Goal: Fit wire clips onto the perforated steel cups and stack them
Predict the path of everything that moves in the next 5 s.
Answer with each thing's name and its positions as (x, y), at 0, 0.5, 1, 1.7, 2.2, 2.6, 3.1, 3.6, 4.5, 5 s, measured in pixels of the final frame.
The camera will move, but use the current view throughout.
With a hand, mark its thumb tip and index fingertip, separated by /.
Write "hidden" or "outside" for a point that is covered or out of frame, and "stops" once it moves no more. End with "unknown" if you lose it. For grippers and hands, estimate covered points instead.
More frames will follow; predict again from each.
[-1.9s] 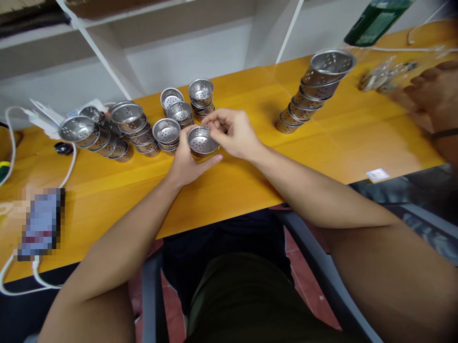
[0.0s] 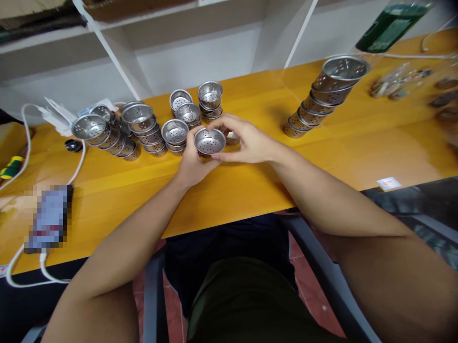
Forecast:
perforated steel cup: (210, 143) (195, 89) (189, 109) stops
perforated steel cup: (233, 138) (233, 138) (233, 138) (219, 145) (221, 157) (221, 163) (221, 161) (221, 161) (213, 145) (204, 141)
curved wire clip: hidden hidden hidden hidden hidden hidden hidden (243, 165) (243, 151) (243, 143)
left hand: (224, 161)/(205, 128) (224, 161)/(221, 145) (225, 161)/(222, 147) (226, 164)/(211, 131) (226, 168)/(221, 145) (228, 175)/(219, 154) (228, 176)/(219, 152) (227, 175)/(219, 151) (228, 158)/(212, 136) (214, 154)/(203, 129)
right hand: (210, 160)/(204, 133) (194, 110)/(191, 83) (183, 123)/(188, 103) (225, 156)/(221, 151) (303, 156)/(295, 149) (281, 167)/(276, 159) (268, 138)/(272, 138) (248, 161)/(250, 160) (255, 172)/(253, 174) (242, 150)/(246, 143)

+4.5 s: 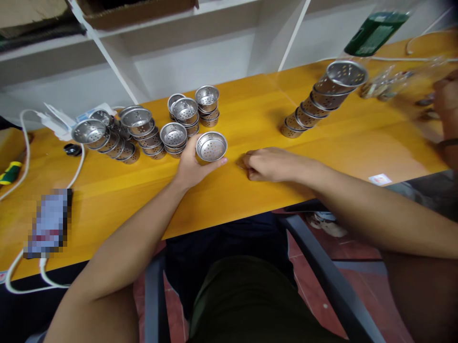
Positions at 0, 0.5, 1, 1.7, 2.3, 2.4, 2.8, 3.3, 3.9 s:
perforated steel cup: (211, 148) (202, 144) (204, 145) (203, 145) (203, 148) (203, 147) (203, 148) (205, 149) (200, 146)
curved wire clip: (241, 153) (240, 145) (214, 133) (208, 135) (210, 149) (208, 149) (207, 150) (211, 152) hidden
left hand: (226, 160)/(210, 139) (212, 156)/(201, 132) (218, 157)/(203, 135) (222, 163)/(202, 135) (219, 161)/(204, 136) (219, 160)/(204, 136) (219, 160)/(204, 137) (221, 163)/(208, 140) (218, 159)/(201, 133)
right hand: (253, 173)/(251, 175) (239, 152)/(243, 145) (200, 137)/(206, 135) (204, 141)/(198, 133) (205, 156)/(214, 146) (203, 157)/(213, 146) (202, 158)/(213, 148) (211, 160)/(215, 153) (207, 161)/(204, 157)

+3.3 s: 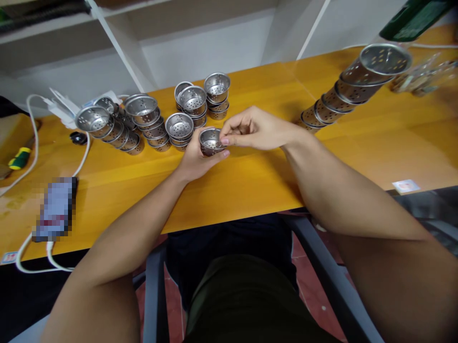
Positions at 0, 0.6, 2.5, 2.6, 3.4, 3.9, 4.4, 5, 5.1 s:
perforated steel cup: (211, 141) (206, 138) (134, 98) stops
tall stack of steel cups: (348, 91) (348, 91) (348, 91) (348, 91) (263, 84) (251, 77) (252, 78) (246, 76) (246, 76)
short stack of steel cups: (180, 131) (180, 131) (180, 131) (180, 131) (180, 131) (175, 128) (169, 115) (165, 116) (165, 116)
perforated steel cup: (382, 62) (382, 62) (382, 62) (382, 62) (275, 58) (260, 51) stops
left hand: (227, 157)/(215, 132) (224, 152)/(208, 124) (234, 162)/(232, 152) (233, 161)/(231, 151) (223, 160)/(223, 150) (202, 166)/(197, 152) (198, 156)/(193, 139) (200, 156)/(195, 139) (207, 154)/(202, 135)
right hand: (217, 153)/(222, 146) (212, 155)/(210, 150) unknown

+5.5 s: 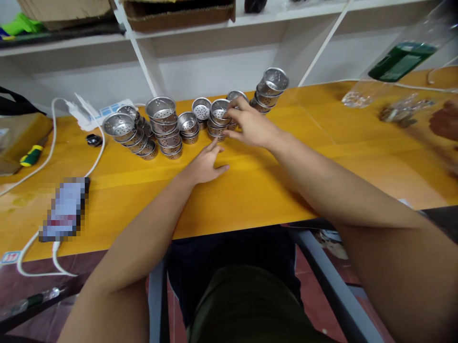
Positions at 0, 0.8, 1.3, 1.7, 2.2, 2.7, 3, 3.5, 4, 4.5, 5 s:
perforated steel cup: (220, 111) (217, 110) (215, 108) (216, 107) (216, 107) (214, 104) stops
perforated steel cup: (161, 109) (161, 109) (164, 103) (164, 93) (163, 86) stops
short stack of steel cups: (188, 128) (188, 128) (188, 128) (188, 128) (192, 122) (192, 118) (192, 114) stops
medium stack of steel cups: (218, 120) (215, 118) (214, 117) (214, 115) (215, 115) (213, 110) stops
tall stack of steel cups: (166, 129) (166, 129) (169, 122) (169, 113) (170, 107) stops
tall stack of steel cups: (132, 136) (132, 136) (132, 136) (132, 136) (127, 135) (122, 126) stops
perforated steel cup: (275, 80) (275, 80) (275, 80) (275, 80) (275, 80) (275, 80) (275, 80) (275, 80) (275, 80) (277, 78) (260, 78)
left hand: (226, 167)/(224, 152) (191, 181)/(184, 168) (185, 169)/(179, 158) (189, 162)/(182, 150) (165, 168)/(159, 157) (161, 157)/(154, 151) (172, 155)/(166, 150) (183, 148)/(180, 142) (192, 157)/(187, 149) (196, 157)/(191, 150) (199, 157)/(188, 132)
right hand: (217, 134)/(217, 121) (217, 123)/(216, 120) (219, 120)/(214, 112) (208, 150)/(201, 141) (194, 150)/(186, 136) (195, 144)/(188, 131) (197, 146)/(191, 136) (241, 140)/(241, 136) (244, 137)/(243, 134) (252, 118)/(252, 99) (244, 108)/(254, 76)

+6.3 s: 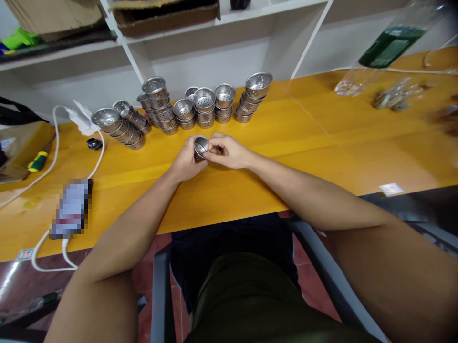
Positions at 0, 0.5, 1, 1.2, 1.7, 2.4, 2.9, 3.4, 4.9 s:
perforated steel cup: (201, 148) (200, 147) (180, 145) (173, 148) (174, 150) (179, 149) stops
perforated steel cup: (258, 83) (258, 83) (258, 83) (258, 83) (258, 83) (219, 105) (203, 145) (202, 146) (173, 135)
curved wire clip: (207, 151) (209, 149) (233, 145) (256, 142) hidden hidden (266, 136) stops
curved wire clip: hidden hidden hidden hidden hidden hidden hidden (212, 147) (238, 134)
left hand: (209, 160)/(204, 140) (211, 160)/(203, 139) (191, 155)/(179, 135) (183, 157)/(172, 139) (184, 160)/(175, 136) (204, 155)/(184, 117) (210, 160)/(201, 132) (216, 165)/(203, 132) (185, 145)/(167, 125)
right hand: (200, 157)/(215, 155) (204, 156)/(216, 153) (229, 152)/(241, 149) (250, 149)/(261, 145) (263, 105)/(267, 100) (222, 126)/(216, 119) (213, 157)/(212, 154) (210, 158)/(211, 153) (232, 138)/(243, 136)

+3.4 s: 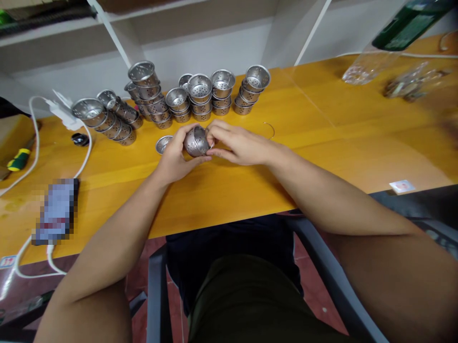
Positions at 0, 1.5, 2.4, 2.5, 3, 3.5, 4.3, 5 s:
perforated steel cup: (197, 141) (163, 128) (163, 137) (163, 136) (158, 135) stops
perforated steel cup: (257, 78) (257, 78) (256, 79) (256, 79) (250, 56) (195, 148) (184, 139) (161, 130)
curved wire clip: (208, 143) (237, 127) (262, 138) (262, 138) (262, 138) (262, 138) hidden hidden
curved wire clip: hidden hidden hidden hidden hidden (204, 153) (228, 130) (245, 135)
left hand: (213, 162)/(199, 125) (179, 141)/(159, 117) (173, 146)/(157, 136) (173, 146)/(158, 133) (184, 146)/(154, 104) (201, 165)/(201, 138) (200, 152)/(184, 122) (177, 139)/(157, 119)
right hand: (206, 155)/(208, 148) (230, 132)/(242, 130) (249, 100)/(255, 79) (247, 100)/(251, 85) (243, 83)/(237, 90) (204, 163)/(203, 161) (220, 129)/(228, 134) (238, 132)/(243, 130)

